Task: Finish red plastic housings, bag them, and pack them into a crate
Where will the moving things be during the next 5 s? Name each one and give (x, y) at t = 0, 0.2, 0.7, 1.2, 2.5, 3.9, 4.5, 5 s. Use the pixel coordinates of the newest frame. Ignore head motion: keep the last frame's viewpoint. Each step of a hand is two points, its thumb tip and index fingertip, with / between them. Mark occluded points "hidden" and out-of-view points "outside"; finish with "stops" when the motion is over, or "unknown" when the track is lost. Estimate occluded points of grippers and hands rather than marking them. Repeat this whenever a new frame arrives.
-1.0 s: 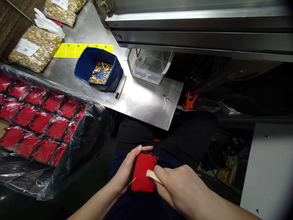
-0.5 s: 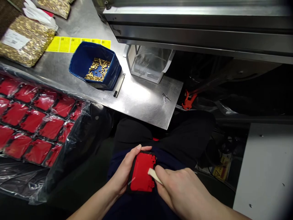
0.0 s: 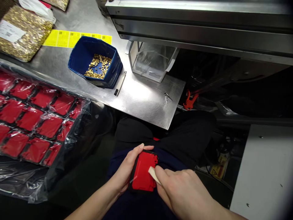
red and black plastic housing: (144, 172) (143, 171) (142, 173) (142, 172) (141, 170) (138, 170) (115, 155) (127, 149)
beige half-round pad: (155, 175) (157, 174) (155, 175) (156, 178) (149, 173) (149, 156) (133, 90) (133, 90)
orange air blow gun: (190, 101) (190, 101) (190, 101) (190, 101) (190, 101) (190, 101) (189, 100) (190, 115)
left hand: (144, 143)/(153, 147) (143, 143)/(152, 148) (142, 143)/(152, 148) (143, 143)/(153, 149) (145, 142)/(155, 151) (140, 141)/(150, 147) (105, 138)/(123, 134) (119, 140)/(127, 132)
right hand: (161, 180)/(158, 180) (161, 178)/(159, 179) (159, 178)/(159, 180) (157, 180)/(160, 181) (153, 180)/(158, 180) (151, 157)/(155, 157) (196, 100)/(189, 96) (194, 117)/(188, 115)

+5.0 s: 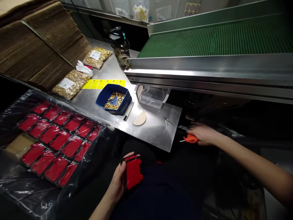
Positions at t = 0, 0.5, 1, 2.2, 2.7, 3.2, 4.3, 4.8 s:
red and black plastic housing: (133, 172) (142, 170) (150, 170) (142, 156) (158, 132) stops
orange air blow gun: (191, 138) (164, 172) (166, 162) (188, 122) stops
small clear plastic bag: hidden hidden hidden hidden hidden hidden (154, 134) (154, 141)
left hand: (126, 160)/(133, 153) (138, 163)/(141, 153) (146, 180)/(151, 152) (142, 150)/(145, 147) (158, 126)/(155, 128) (157, 89)/(154, 89) (150, 135)/(150, 131) (154, 136)/(153, 136)
right hand: (195, 140)/(190, 138) (171, 176)/(173, 173) (176, 163)/(178, 163) (189, 125)/(185, 118) (202, 137)/(201, 131) (204, 140)/(199, 138) (154, 128)/(153, 133) (156, 136)/(153, 136)

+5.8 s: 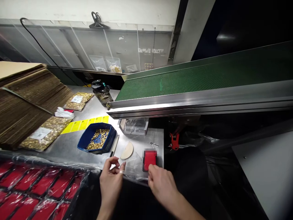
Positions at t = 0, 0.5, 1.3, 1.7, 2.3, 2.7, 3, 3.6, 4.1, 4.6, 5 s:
red and black plastic housing: (150, 160) (150, 160) (155, 165) (144, 198) (150, 200) (151, 186) (154, 178) (155, 167) (155, 169) (150, 165) (153, 165)
small clear plastic bag: (134, 172) (134, 191) (136, 191) (140, 187) (139, 188) (145, 178) (148, 172) (146, 166) (145, 163) (146, 163) (149, 163)
left hand: (129, 164)/(124, 162) (130, 192)/(125, 195) (131, 180)/(127, 191) (138, 182)/(135, 188) (145, 195)/(150, 193) (147, 198)/(149, 198) (150, 195)/(152, 193) (134, 168)/(134, 167) (154, 168)/(157, 169) (154, 175)/(158, 177) (151, 178)/(156, 180)
right hand: (151, 178)/(148, 176) (142, 188)/(146, 186) (155, 173)/(154, 171) (154, 216)/(150, 212) (153, 212)/(151, 214) (155, 193)/(153, 196) (159, 187)/(157, 186) (160, 171)/(158, 170) (158, 172)/(155, 170) stops

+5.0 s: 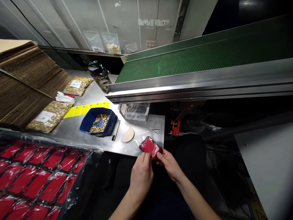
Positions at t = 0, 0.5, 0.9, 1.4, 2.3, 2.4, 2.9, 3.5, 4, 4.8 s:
red and black plastic housing: (151, 148) (149, 150) (147, 150) (148, 154) (148, 156) (149, 157) (148, 161) (148, 155) (143, 167) (140, 183)
small clear plastic bag: (147, 146) (146, 149) (146, 150) (147, 156) (148, 154) (149, 155) (147, 158) (148, 154) (144, 167) (141, 185)
left hand: (148, 159)/(154, 161) (156, 164)/(160, 168) (148, 163)/(144, 152) (137, 149)/(139, 149) (142, 152)/(141, 144) (142, 150)/(142, 146) (148, 145)/(150, 145) (149, 163)/(146, 144) (144, 178)/(147, 155) (138, 165)/(149, 174)
right hand: (157, 153)/(153, 151) (153, 156)/(151, 152) (151, 152)/(146, 150) (157, 152)/(154, 148) (153, 148)/(150, 143) (152, 147)/(150, 145) (149, 149)/(146, 143) (152, 145)/(154, 148) (158, 162)/(151, 158) (152, 172)/(149, 171)

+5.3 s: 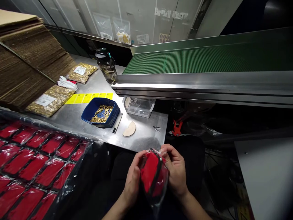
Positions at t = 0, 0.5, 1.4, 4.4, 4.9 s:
red and black plastic housing: (152, 174) (146, 172) (158, 198) hidden outside
small clear plastic bag: (154, 178) (146, 172) (159, 200) hidden outside
left hand: (145, 168)/(148, 153) (131, 157)/(157, 176) (166, 179)/(163, 188) unknown
right hand: (161, 153)/(160, 157) (161, 164)/(156, 168) (154, 185)/(153, 192) unknown

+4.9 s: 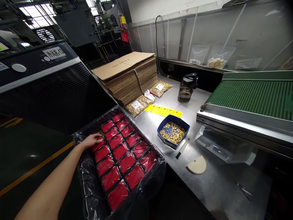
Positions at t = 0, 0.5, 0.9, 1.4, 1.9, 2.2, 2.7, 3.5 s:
red and black plastic housing: (97, 143) (121, 126) stops
small clear plastic bag: (97, 143) (121, 126) stops
small brass inserts: hidden hidden hidden hidden hidden (216, 152) (276, 211) outside
left hand: (104, 137)/(103, 137) (154, 130)/(153, 129) (175, 125)/(172, 123) (173, 127)/(170, 125) (183, 122)/(178, 124) (224, 152)/(211, 151) (278, 215)/(271, 214) outside

